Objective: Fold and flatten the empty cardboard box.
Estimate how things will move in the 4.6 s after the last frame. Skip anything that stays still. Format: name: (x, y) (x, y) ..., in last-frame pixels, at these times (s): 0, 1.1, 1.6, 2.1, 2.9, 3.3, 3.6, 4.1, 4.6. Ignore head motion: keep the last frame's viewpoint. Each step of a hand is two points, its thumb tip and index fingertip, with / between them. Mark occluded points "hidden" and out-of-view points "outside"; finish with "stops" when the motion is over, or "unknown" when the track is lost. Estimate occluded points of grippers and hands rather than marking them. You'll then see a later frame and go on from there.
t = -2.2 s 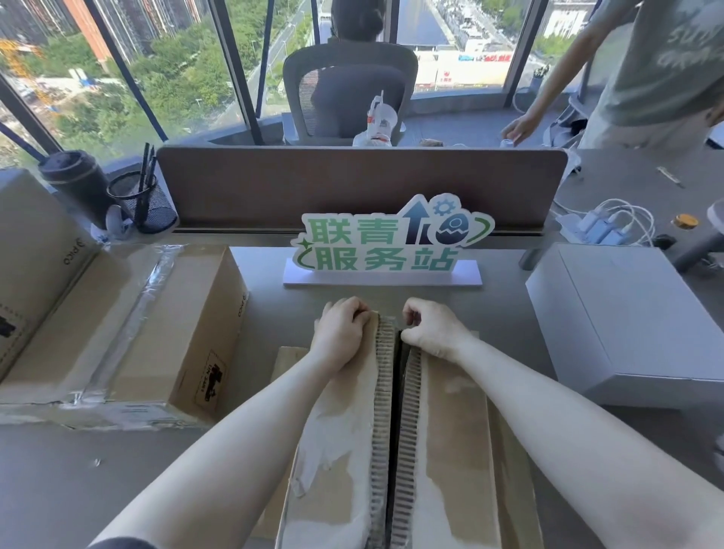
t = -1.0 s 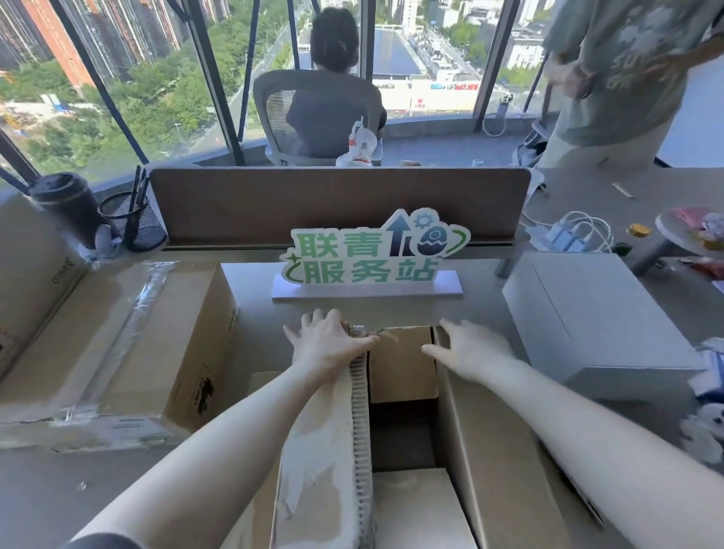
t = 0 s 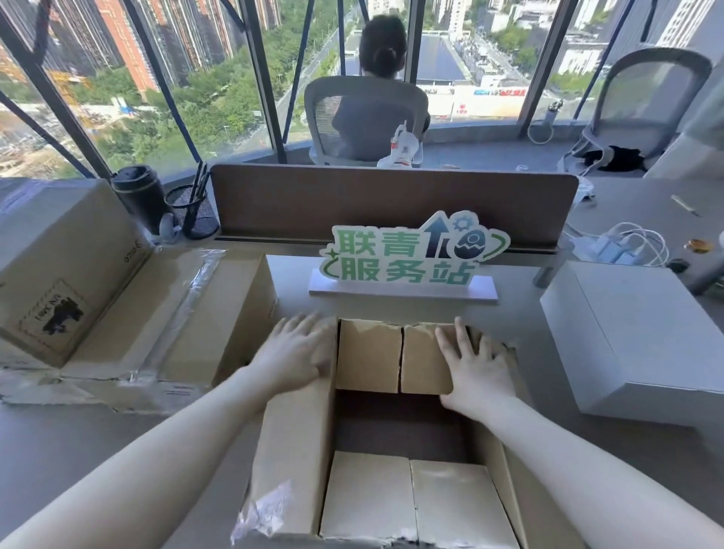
worn brown cardboard box with torn flaps: (398, 436) (403, 410) (404, 420) (402, 427) (419, 468) (411, 469) (406, 448) (419, 420) (471, 439)
left hand: (321, 362)/(333, 315) (369, 295)/(368, 266) (385, 364)/(390, 361) (398, 411)/(378, 430) outside/(380, 528) outside/(355, 529) (384, 522)/(331, 539) (384, 527)/(353, 481) (376, 525)/(364, 488)
right hand: (439, 397)/(441, 327) (447, 319)/(453, 290) (427, 382)/(419, 374) (433, 415)/(452, 449) outside/(480, 516) (498, 533)/(530, 476) (487, 518)/(531, 466) (506, 522)/(549, 466) (544, 543)/(595, 486)

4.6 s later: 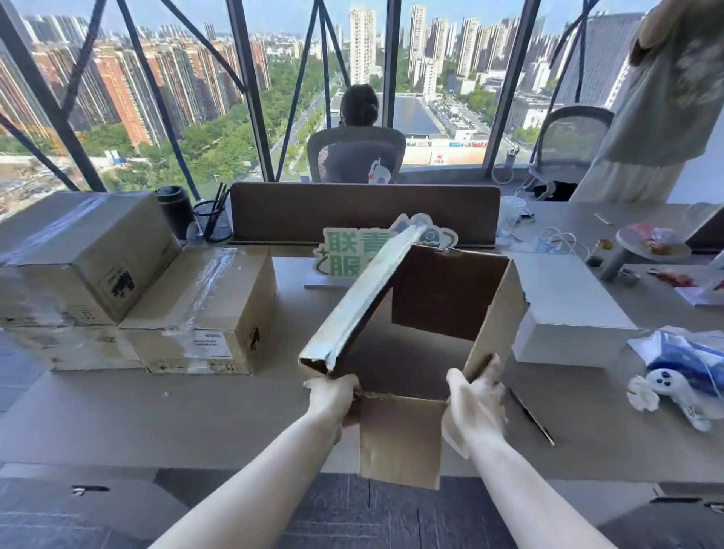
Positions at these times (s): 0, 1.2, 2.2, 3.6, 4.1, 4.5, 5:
worn brown cardboard box with torn flaps: (416, 334) (365, 361) (405, 319) (362, 293) (370, 359) (376, 379) (372, 368)
left hand: (356, 389)/(348, 377) (373, 358)/(355, 347) (350, 290)/(377, 307) (308, 277)/(324, 285) (288, 351)/(296, 342) (303, 390)/(296, 391) (348, 337)/(341, 318)
right hand: (456, 376)/(494, 357) (408, 402)/(399, 379) (444, 317)/(427, 295) (429, 348)/(400, 366) (455, 370)/(456, 375) (452, 410)/(455, 414) (389, 341)/(394, 323)

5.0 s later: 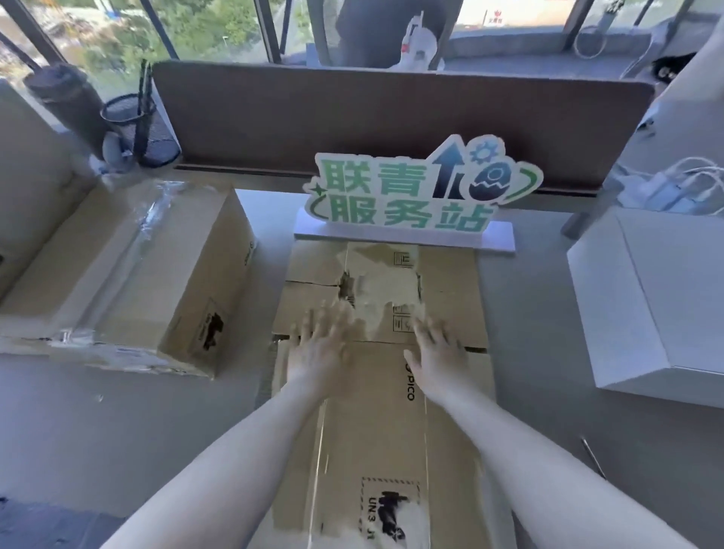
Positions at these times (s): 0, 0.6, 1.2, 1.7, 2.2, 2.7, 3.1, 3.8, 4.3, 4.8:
worn brown cardboard box with torn flaps: (379, 385) (377, 384) (378, 387) (376, 388) (379, 388) (370, 418) (395, 435) outside outside outside
left hand: (346, 338)/(339, 305) (371, 320)/(368, 293) (358, 377)/(342, 336) (347, 435)/(330, 387) (287, 342)/(255, 328) (274, 344)/(263, 344) (247, 386)/(247, 412) unknown
right hand: (407, 346)/(417, 314) (391, 329)/(400, 305) (388, 393)/(410, 361) (383, 459)/(405, 418) (464, 366)/(496, 355) (476, 370)/(476, 395) (534, 385)/(532, 411) outside outside outside

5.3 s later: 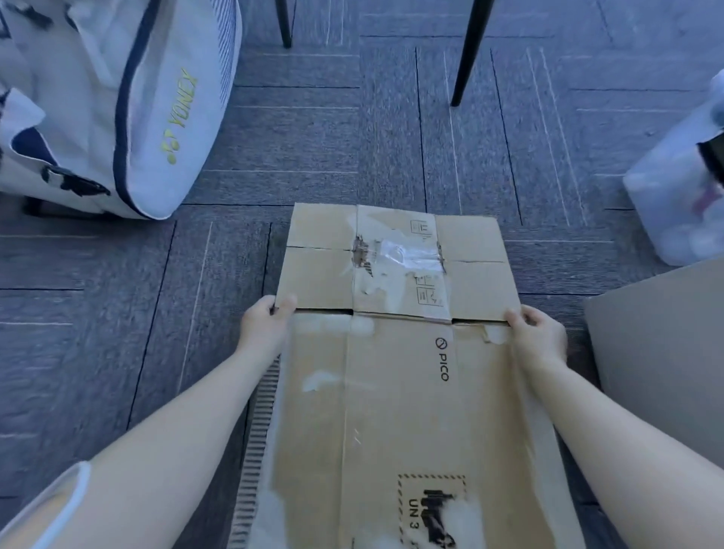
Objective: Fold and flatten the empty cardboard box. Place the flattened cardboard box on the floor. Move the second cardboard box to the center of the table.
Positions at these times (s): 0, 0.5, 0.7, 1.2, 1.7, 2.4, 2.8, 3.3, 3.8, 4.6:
left hand: (290, 296)/(276, 318) (310, 321)/(280, 303) (311, 318)/(294, 301) unknown
right hand: (511, 313)/(506, 320) (483, 330)/(522, 308) (485, 340)/(515, 317) unknown

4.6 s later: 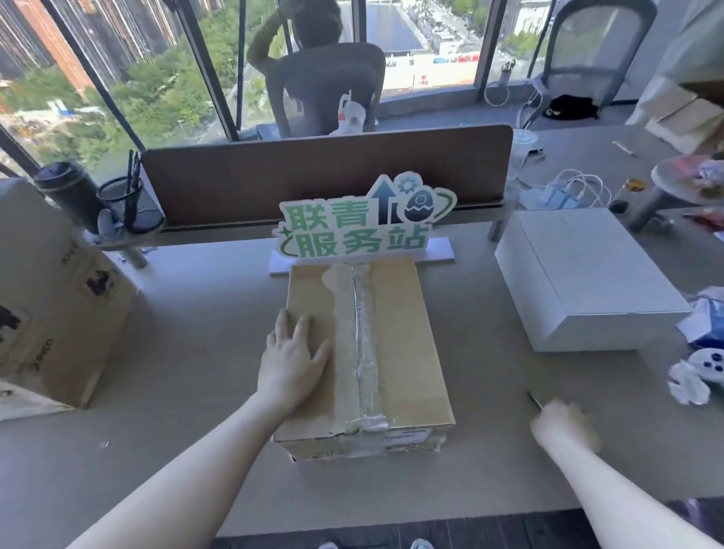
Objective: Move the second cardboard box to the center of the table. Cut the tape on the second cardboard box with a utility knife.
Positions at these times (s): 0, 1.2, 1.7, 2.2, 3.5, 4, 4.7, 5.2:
slim black utility knife: (539, 405) (348, 245) (340, 244) (371, 238) (334, 380) (344, 440) (361, 472) (322, 468)
left hand: (325, 340)/(304, 313) (328, 278)/(321, 270) (328, 279)/(318, 269) (330, 276)/(321, 267) (325, 318)/(310, 287) (326, 377)/(316, 333) stops
right hand: (548, 421)/(553, 417) (368, 247)/(360, 250) (353, 246)/(342, 256) (381, 237)/(372, 249) (362, 384)/(355, 388) (377, 446)/(364, 442) (378, 477)/(385, 448) (339, 473)/(356, 445)

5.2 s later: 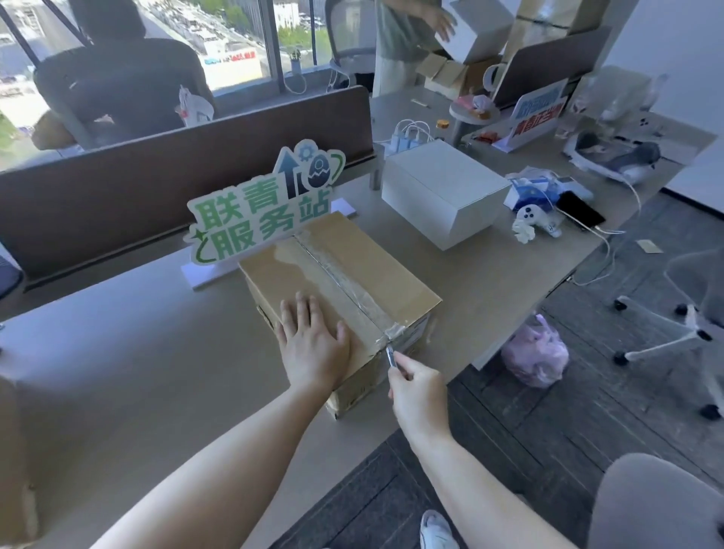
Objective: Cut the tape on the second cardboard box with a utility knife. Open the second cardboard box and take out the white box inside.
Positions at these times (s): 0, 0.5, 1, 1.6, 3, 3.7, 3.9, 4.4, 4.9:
taped brown cardboard box with white label: (339, 303) (339, 303) (339, 303) (339, 303) (349, 296) (350, 297) (349, 289) (345, 307) (344, 303)
slim black utility knife: (391, 359) (417, 356) (449, 289) hidden (470, 293) hidden hidden hidden hidden
left hand: (336, 320)/(306, 296) (333, 321)/(305, 294) (330, 288)/(314, 273) (307, 260)/(288, 251) (199, 276)/(196, 261) (287, 269)/(254, 283) (251, 228)/(255, 251) (248, 253)/(251, 258) (289, 285)/(278, 276)
right hand: (395, 367)/(392, 346) (422, 368)/(414, 354) (447, 293)/(448, 300) (399, 240)/(392, 239) (389, 199)/(378, 186) (360, 242)/(363, 218) (349, 212)/(353, 201) (330, 220)/(329, 225) (349, 251)/(337, 235)

